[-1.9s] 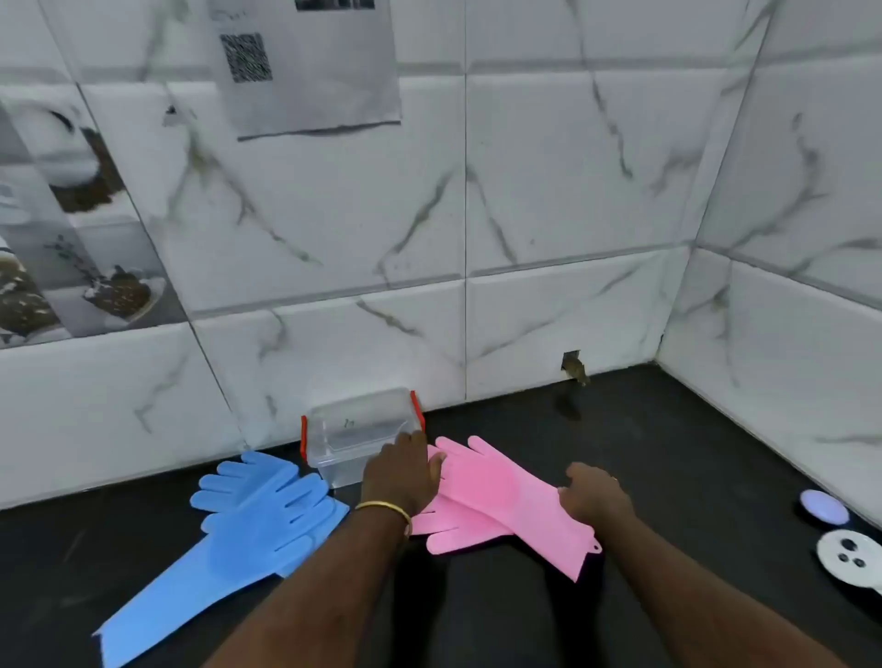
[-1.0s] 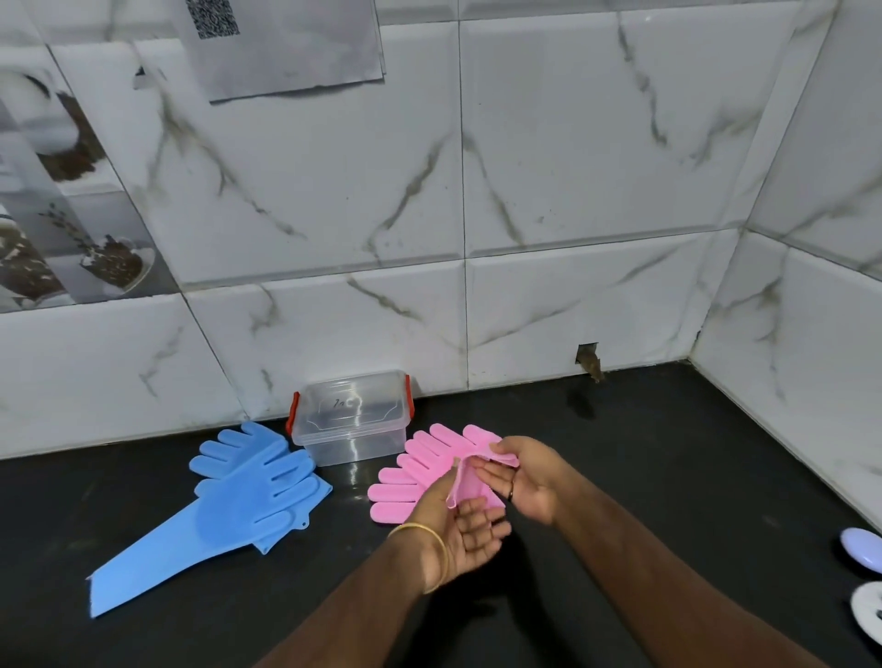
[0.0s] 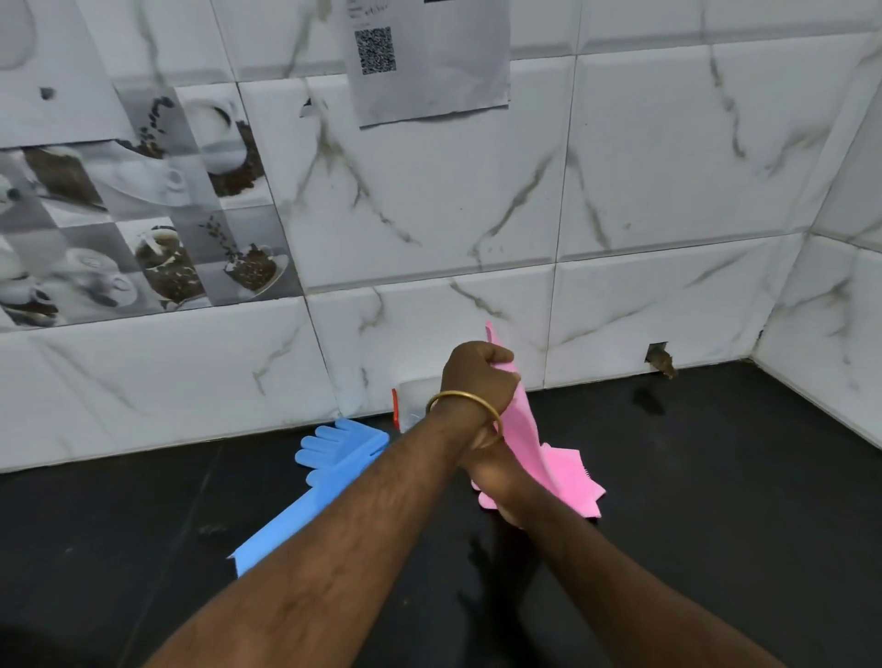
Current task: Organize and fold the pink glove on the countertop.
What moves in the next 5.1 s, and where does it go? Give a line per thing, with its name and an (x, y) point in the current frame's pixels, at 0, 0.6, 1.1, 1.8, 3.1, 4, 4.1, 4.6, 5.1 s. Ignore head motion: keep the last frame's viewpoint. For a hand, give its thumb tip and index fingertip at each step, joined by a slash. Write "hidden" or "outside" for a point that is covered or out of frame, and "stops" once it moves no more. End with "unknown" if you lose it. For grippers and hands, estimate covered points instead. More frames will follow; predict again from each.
pink silicone glove: (521, 427) (484, 487) (523, 608) (549, 634) (517, 639) stops
pink silicone glove: (568, 482) (568, 482) (568, 482) (568, 482) (508, 413) (535, 389) (546, 398) (503, 437) (563, 473)
left hand: (512, 376)/(508, 354) (430, 458)/(431, 429) (439, 592)/(442, 552) (432, 629)/(408, 600) (458, 477)/(480, 525) (454, 364)/(441, 303) (473, 353)/(485, 318) (517, 353)/(508, 331) (517, 338)/(498, 308)
right hand: (449, 450)/(453, 429) (551, 483)/(541, 468) (600, 529)/(586, 519) (587, 537)/(591, 511) (548, 358)/(539, 357) (619, 378)/(609, 352) (621, 404)/(603, 387) (415, 464)/(425, 461) (475, 353)/(473, 339)

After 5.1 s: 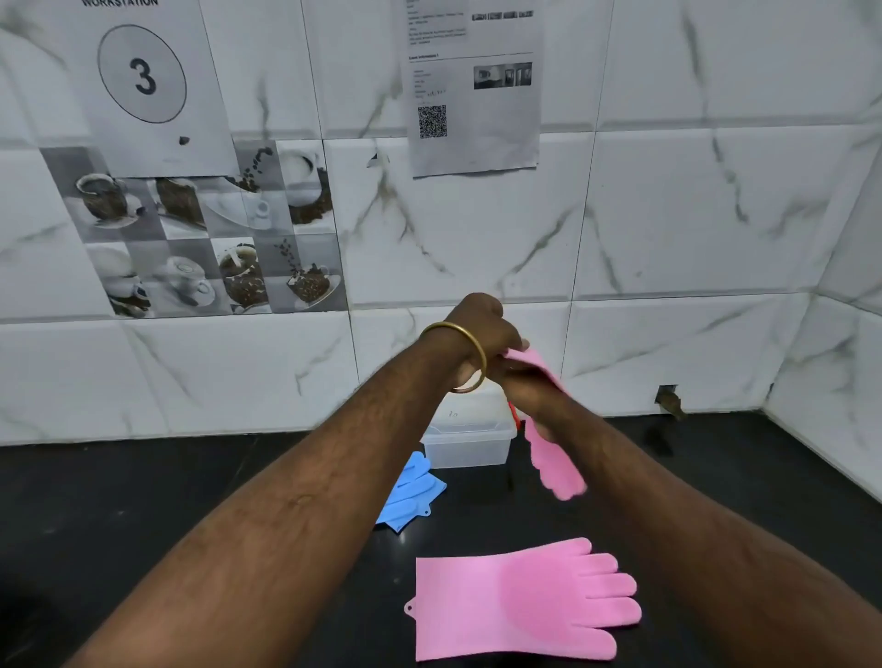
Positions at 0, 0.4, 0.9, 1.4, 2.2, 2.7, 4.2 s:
pink silicone glove: (521, 602) (521, 602) (521, 602) (521, 602) (521, 602) (508, 593) (512, 545)
pink silicone glove: (549, 443) (568, 429) (547, 503) (516, 584) (515, 591) (515, 593) (529, 556)
left hand: (525, 350)/(511, 324) (501, 418)/(489, 382) (471, 504)/(465, 461) (446, 620)/(428, 549) (445, 639)/(423, 557) (425, 574)/(419, 563) (478, 561)/(468, 498)
right hand: (490, 363)/(490, 353) (558, 442)/(560, 429) (662, 449)/(607, 474) (585, 536)/(581, 529) (592, 555)/(591, 559) (602, 575)/(614, 588) (485, 504)/(485, 501)

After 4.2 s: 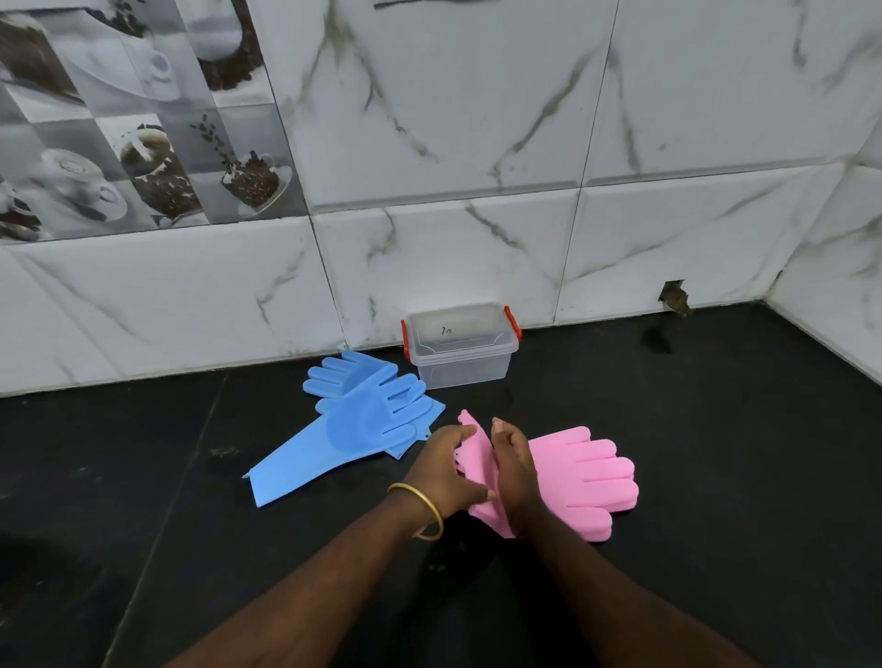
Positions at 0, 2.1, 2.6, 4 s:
pink silicone glove: (549, 489) (647, 437) (551, 391) (623, 377)
pink silicone glove: (549, 481) (596, 427) (527, 386) (608, 379)
left hand: (493, 489)/(475, 424) (660, 455)/(600, 432) (518, 387)/(514, 386) (590, 415)/(569, 392)
right hand: (492, 427)/(491, 422) (559, 405)/(545, 398) (544, 389)/(549, 380) (646, 383)/(646, 361)

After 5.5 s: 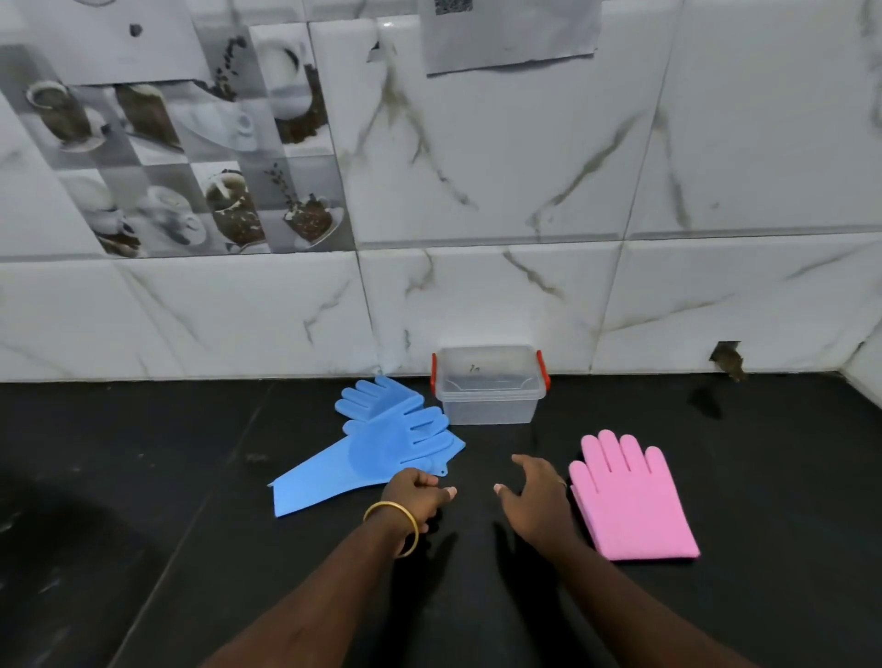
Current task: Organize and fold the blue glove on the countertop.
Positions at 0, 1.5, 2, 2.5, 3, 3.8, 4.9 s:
blue silicone glove: (361, 457) (359, 443) (358, 399) (413, 364) (482, 433) (475, 563) (456, 550)
blue silicone glove: (380, 399) (380, 399) (380, 399) (380, 399) (380, 399) (380, 399) (410, 423)
left hand: (454, 491)/(439, 486) (324, 452)/(325, 438) (377, 366)/(358, 345) (407, 345)/(394, 318) (403, 441)/(412, 397) (367, 561)/(382, 502) (406, 490)/(424, 480)
right hand: (498, 486)/(516, 456) (379, 489)/(391, 467) (303, 464)/(310, 431) (394, 396)/(426, 376) (542, 430)/(533, 413) (545, 552)/(541, 528) (537, 520)/(550, 511)

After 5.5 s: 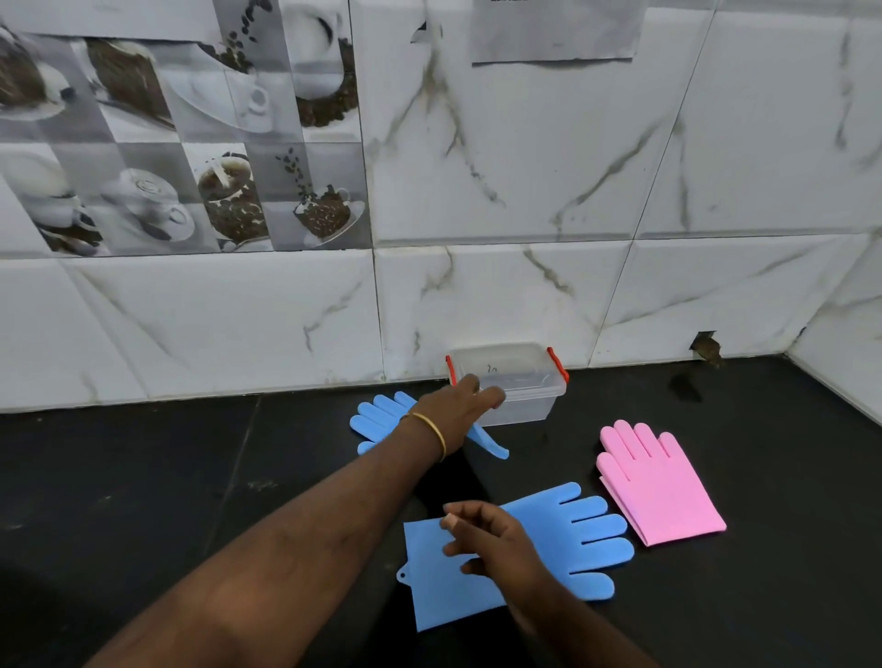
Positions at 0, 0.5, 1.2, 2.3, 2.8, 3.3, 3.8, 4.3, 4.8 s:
blue silicone glove: (531, 544) (531, 544) (531, 544) (531, 544) (531, 544) (531, 544) (531, 544) (531, 544) (535, 572)
blue silicone glove: (407, 417) (443, 391) (558, 386) (588, 485) (543, 534) (532, 552) (532, 553) (527, 556) (524, 557)
left hand: (456, 423)/(493, 400) (464, 343)/(492, 355) (545, 287)/(538, 282) (489, 508)/(469, 456) (462, 580)/(438, 513) (455, 602)/(428, 535) (451, 604)/(419, 535) (440, 600)/(411, 538) (427, 566)/(409, 560)
right hand: (446, 522)/(444, 514) (452, 490)/(424, 503) (460, 359)/(455, 339) (697, 419)/(625, 423) (628, 490)/(595, 474) (611, 509)/(586, 496) (608, 517)/(609, 493) (596, 533)/(601, 500) (529, 610)/(512, 581)

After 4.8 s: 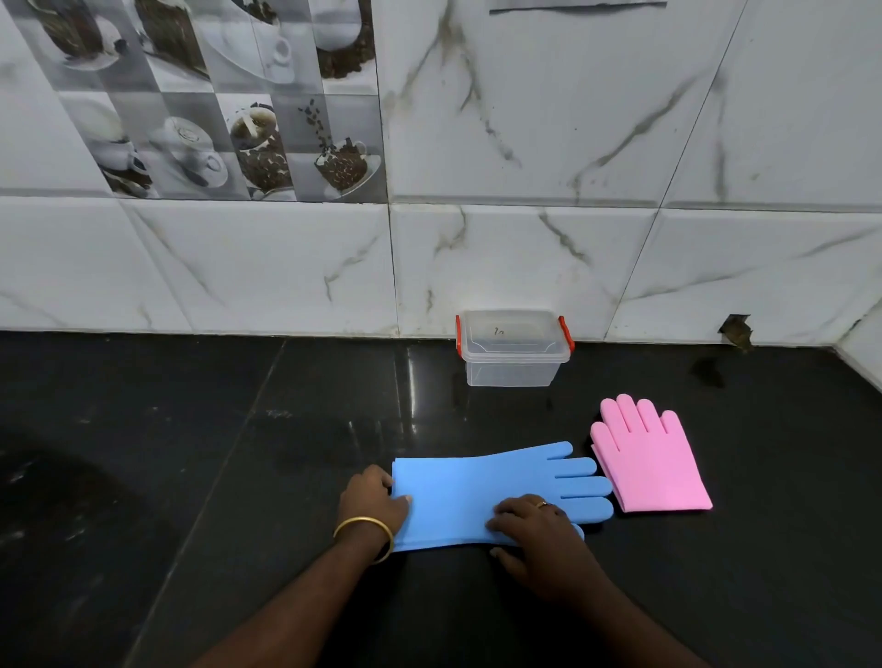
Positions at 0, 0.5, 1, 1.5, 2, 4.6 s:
blue silicone glove: (489, 507) (485, 502) (488, 500) (489, 495) (472, 500) (709, 480)
blue silicone glove: (489, 497) (490, 497) (490, 495) (490, 496) (488, 497) (574, 459)
left hand: (408, 498)/(392, 490) (419, 484)/(399, 488) (409, 473)/(396, 474) (401, 471)/(395, 466) (411, 479)/(401, 464) (607, 452)/(595, 477)
right hand: (493, 546)/(483, 521) (497, 537)/(483, 526) (511, 556)/(493, 534) (503, 548)/(482, 530) (507, 552)/(486, 533) (546, 447)/(521, 435)

